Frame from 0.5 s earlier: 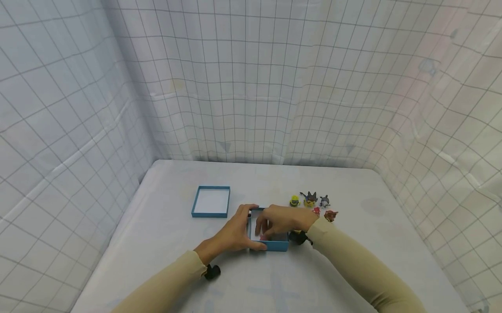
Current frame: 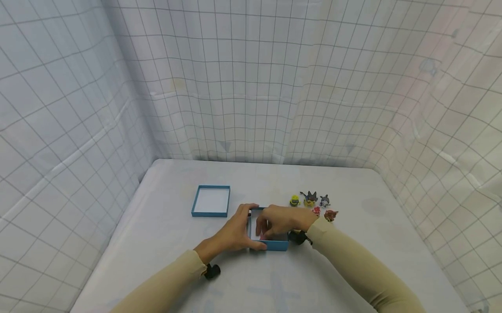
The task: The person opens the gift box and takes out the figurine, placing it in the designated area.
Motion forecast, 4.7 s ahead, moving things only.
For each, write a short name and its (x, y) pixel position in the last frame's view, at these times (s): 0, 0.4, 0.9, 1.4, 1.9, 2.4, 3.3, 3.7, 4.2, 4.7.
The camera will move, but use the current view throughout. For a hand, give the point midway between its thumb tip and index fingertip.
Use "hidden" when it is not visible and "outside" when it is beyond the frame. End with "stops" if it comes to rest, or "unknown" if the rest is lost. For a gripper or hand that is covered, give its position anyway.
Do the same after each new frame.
small pink figurine with a teal base: (262, 237) (262, 236) (262, 233) (264, 228) (268, 226) (269, 223) (278, 218) (285, 216) (294, 215) (302, 217)
right hand: (253, 238) (253, 237) (253, 234) (253, 227) (256, 224) (260, 223) (269, 215) (274, 215) (285, 214) (293, 215)

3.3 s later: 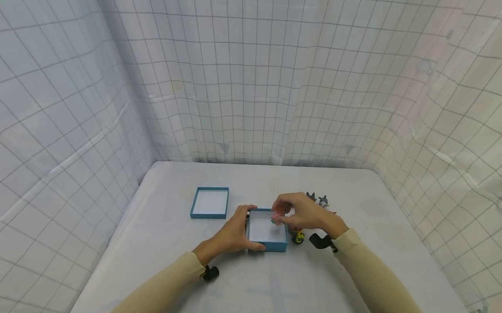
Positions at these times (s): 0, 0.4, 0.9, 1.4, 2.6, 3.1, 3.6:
small pink figurine with a teal base: (276, 219) (283, 217) (292, 216) (300, 218) (311, 228) (312, 233) (313, 236)
right hand: (266, 216) (272, 216) (283, 215) (290, 216) (304, 227) (304, 234) (304, 237)

